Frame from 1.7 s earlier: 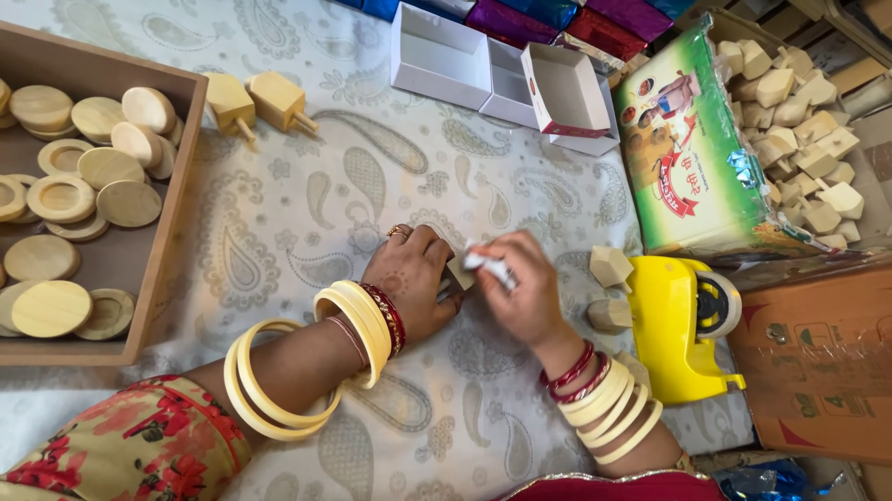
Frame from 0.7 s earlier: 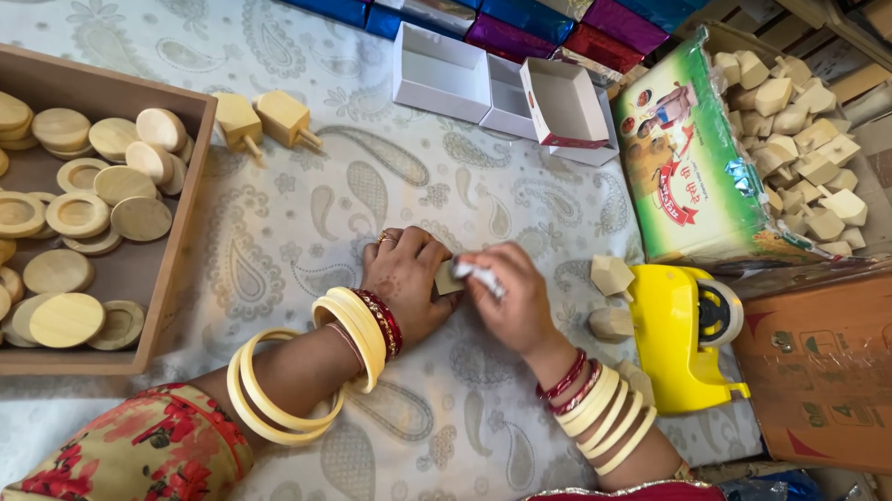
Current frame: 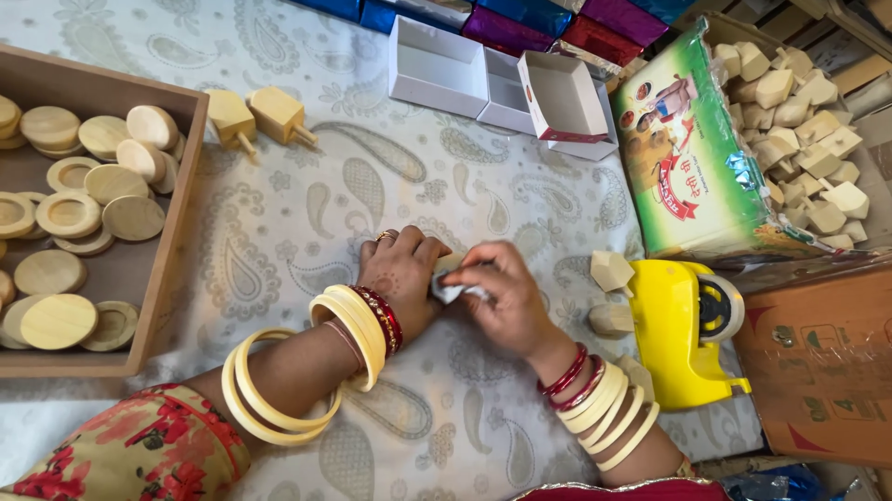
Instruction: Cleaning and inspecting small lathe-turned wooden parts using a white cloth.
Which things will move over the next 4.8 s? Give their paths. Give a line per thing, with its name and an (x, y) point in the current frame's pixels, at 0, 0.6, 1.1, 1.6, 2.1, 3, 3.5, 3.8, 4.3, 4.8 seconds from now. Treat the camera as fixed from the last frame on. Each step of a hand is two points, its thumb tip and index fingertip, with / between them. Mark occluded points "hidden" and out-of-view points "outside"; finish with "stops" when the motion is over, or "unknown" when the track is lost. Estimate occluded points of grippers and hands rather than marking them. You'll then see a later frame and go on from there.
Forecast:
white cloth: (450, 288) (483, 259) (467, 280) (472, 245) (493, 264) (481, 280) (508, 270) (483, 290) (491, 269) (490, 288)
faceted wooden spinning top: (447, 267) (453, 266) (452, 257) (443, 249) (460, 259) (453, 253) (476, 275) (465, 258) (461, 267) (460, 267)
left hand: (443, 299)/(442, 251) (446, 289)/(449, 241) (436, 293)/(439, 242) (453, 271)/(444, 234) (450, 281)/(454, 235) (449, 258)/(462, 253) (474, 299)/(477, 253) (447, 259)/(460, 254) (455, 287)/(460, 236) (440, 280)/(456, 247)
right hand: (453, 294)/(447, 281) (477, 266)/(475, 249) (457, 287)/(455, 269) (480, 281)/(468, 253) (506, 259)/(493, 237) (469, 296)/(482, 287) (505, 275)/(511, 263) (482, 308)/(497, 309) (490, 271)/(485, 252) (486, 264)/(475, 258)

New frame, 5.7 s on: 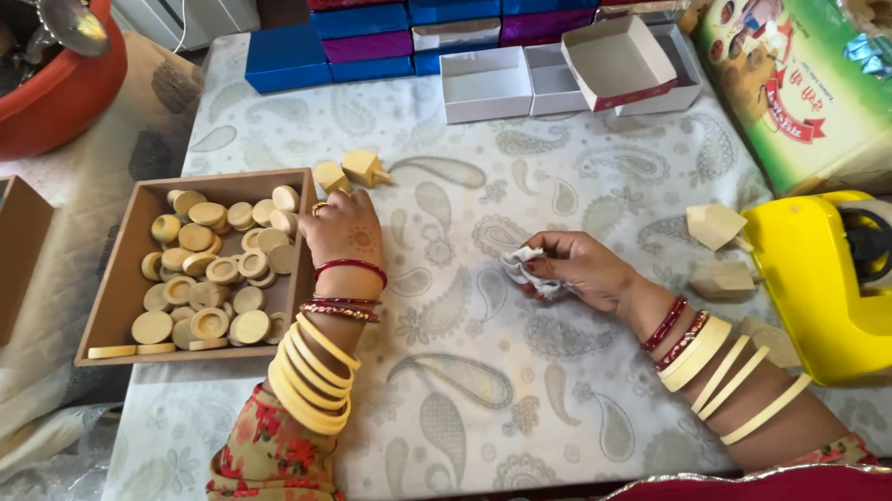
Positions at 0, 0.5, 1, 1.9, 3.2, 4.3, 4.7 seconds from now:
white cloth: (530, 270) (514, 270) (534, 251) (571, 217) (525, 251) (510, 265) (516, 241)
faceted wooden spinning top: (395, 234) (341, 224) stops
faceted wooden spinning top: (715, 225) (715, 225) (632, 243) (499, 271) (503, 255) (511, 232) (507, 250)
left hand: (360, 218)/(348, 194) (516, 245)/(513, 202) (719, 210)/(734, 199) (484, 278)/(519, 247) (500, 292)/(495, 208) (501, 261)/(493, 207) (512, 275)/(492, 231)
right hand: (531, 265)/(521, 262) (510, 276)/(505, 264) (503, 304)/(490, 289) (569, 228)/(565, 214) (519, 271)/(517, 241) (519, 268)/(508, 263) (521, 255)/(515, 229)

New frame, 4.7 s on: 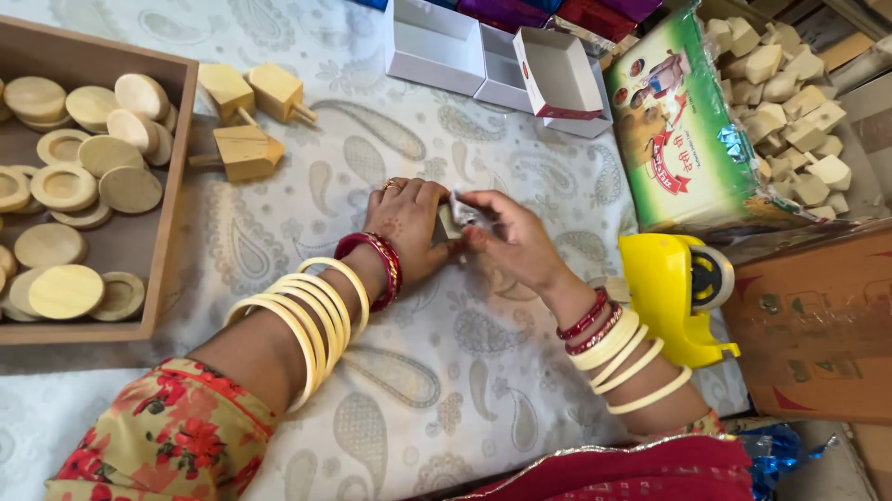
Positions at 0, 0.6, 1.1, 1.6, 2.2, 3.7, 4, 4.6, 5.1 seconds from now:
white cloth: (467, 213) (500, 231) (458, 241) (484, 258) (492, 256) (479, 261) (501, 219) (474, 205) (490, 210)
faceted wooden spinning top: (449, 220) (457, 226) (436, 217) (461, 223) (482, 227) (416, 164) (457, 225) (469, 227) (461, 206)
left hand: (457, 248)/(441, 197) (460, 260)/(457, 202) (439, 245)/(435, 197) (437, 234)/(458, 205) (484, 248)/(497, 196) (417, 184)/(421, 160) (457, 246)/(455, 202) (439, 237)/(464, 208) (463, 223)/(454, 186)
right hand: (471, 228)/(468, 200) (486, 232)/(491, 227) (459, 260)/(466, 236) (477, 227)/(465, 218) (486, 237)/(483, 225) (486, 249)/(483, 233) (519, 218)/(526, 201) (488, 218)/(464, 188) (499, 228)/(492, 194)

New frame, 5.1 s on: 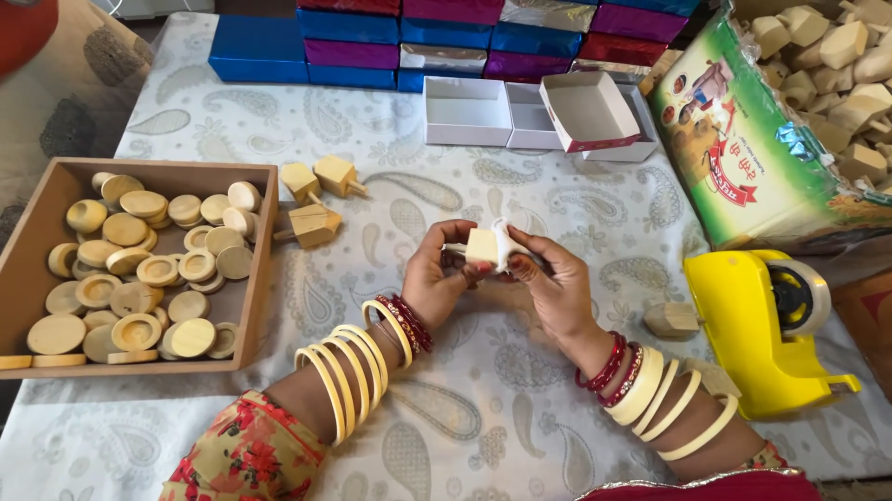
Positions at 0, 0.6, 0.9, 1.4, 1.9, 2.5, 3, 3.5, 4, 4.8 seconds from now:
white cloth: (506, 246) (479, 266) (517, 274) (510, 267) (478, 285) (507, 245) (532, 246) (505, 264) (488, 294) (485, 264)
faceted wooden spinning top: (481, 246) (471, 257) (493, 287) (476, 261) (462, 267) (483, 275) (476, 249) (478, 256) (454, 260) hidden
left hand: (483, 261)/(473, 229) (458, 236)/(486, 238) (483, 258)/(497, 258) (462, 239)/(480, 241) (459, 239)/(478, 250) (477, 261)/(487, 242) (476, 255)/(475, 228) (481, 268)/(470, 236) (448, 245)/(461, 236) (324, 169)/(319, 138)
right hand: (514, 262)/(508, 231) (482, 294)/(471, 280) (515, 262)/(514, 251) (493, 285)/(505, 239) (501, 287)/(465, 274) (501, 272)/(492, 259) (536, 245)/(528, 227) (511, 264)/(495, 246) (486, 302)/(480, 271) (491, 267)/(486, 227)

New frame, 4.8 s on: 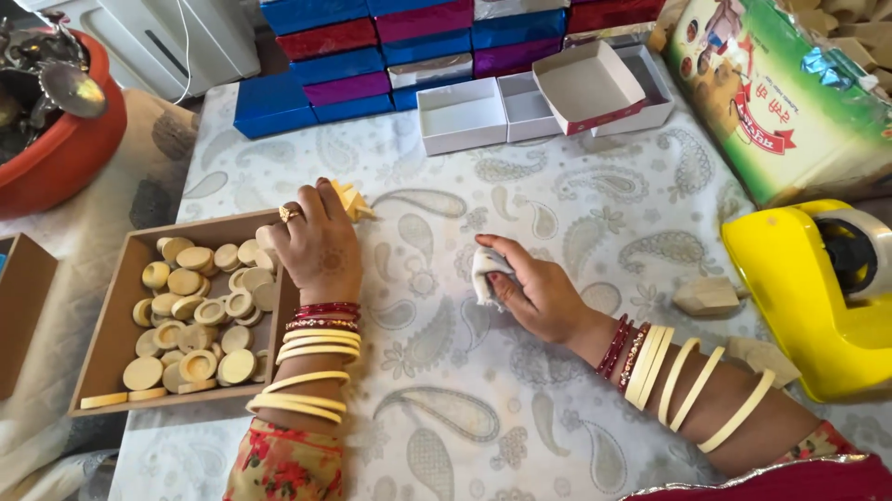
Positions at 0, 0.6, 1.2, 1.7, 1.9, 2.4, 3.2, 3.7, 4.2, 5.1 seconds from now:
white cloth: (486, 274) (487, 274) hidden hidden hidden (468, 394) (513, 265) (520, 250) (524, 306) (524, 258)
faceted wooden spinning top: (705, 296) (705, 296) (710, 279) (633, 262) (607, 256) (550, 244) (505, 272) (509, 255) (488, 266) (499, 250)
left hand: (327, 210)/(316, 184) (321, 219)/(305, 186) (679, 342)/(715, 308) (737, 379)/(762, 342) (720, 358)/(736, 317) (562, 268)/(557, 224) (482, 253)/(495, 248) (479, 242)/(496, 250) (481, 287)/(480, 245) (463, 249)/(472, 232)
right hand: (493, 276)/(482, 237) (494, 277)/(481, 241) (560, 319)/(546, 291) (515, 340)/(494, 316) (490, 354)/(463, 334) (480, 395)/(454, 376) (517, 262)/(518, 255) (527, 239)/(532, 237) (508, 264)/(497, 263) (522, 248)/(507, 242)

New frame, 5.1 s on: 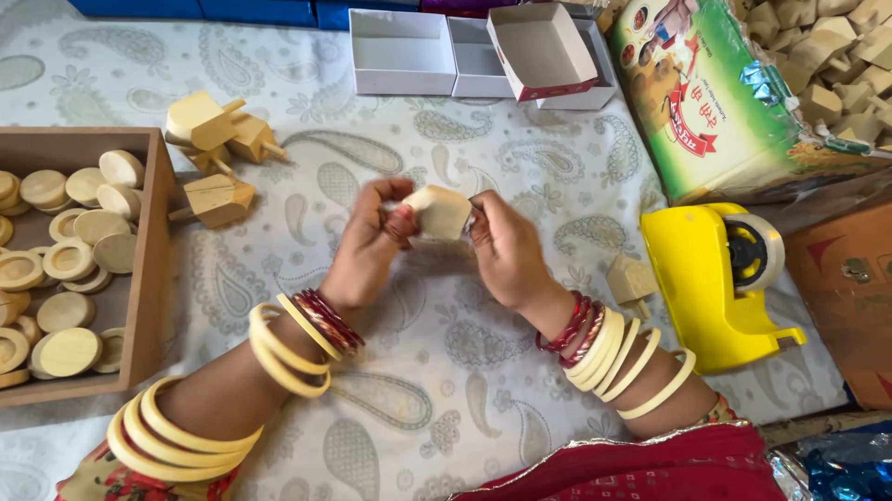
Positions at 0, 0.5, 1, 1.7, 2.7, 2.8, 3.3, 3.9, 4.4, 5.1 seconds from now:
white cloth: (470, 225) (460, 264) (464, 209) (464, 206) (436, 228) (437, 225) (467, 214) (481, 195) (463, 224) (437, 228)
faceted wooden spinning top: (438, 213) (427, 215) (428, 202) (424, 203) (425, 201) (427, 201) (443, 221) (459, 237) (450, 238) (423, 203)
left hand: (405, 208)/(411, 189) (424, 237)/(421, 200) (418, 221)/(420, 182) (415, 214)/(425, 186) (427, 227)/(432, 186) (427, 232)/(435, 185) (430, 228)/(444, 200) (439, 230)/(459, 215) (429, 224)/(454, 207) (404, 208)/(422, 178)
right hand: (471, 215)/(450, 205) (455, 222)/(453, 214) (450, 225)/(456, 213) (486, 221)/(476, 195) (447, 244)/(453, 212) (434, 243)/(429, 210) (482, 212)/(460, 191) (485, 200)/(473, 187) (454, 241)/(454, 212) (438, 243)/(436, 233)

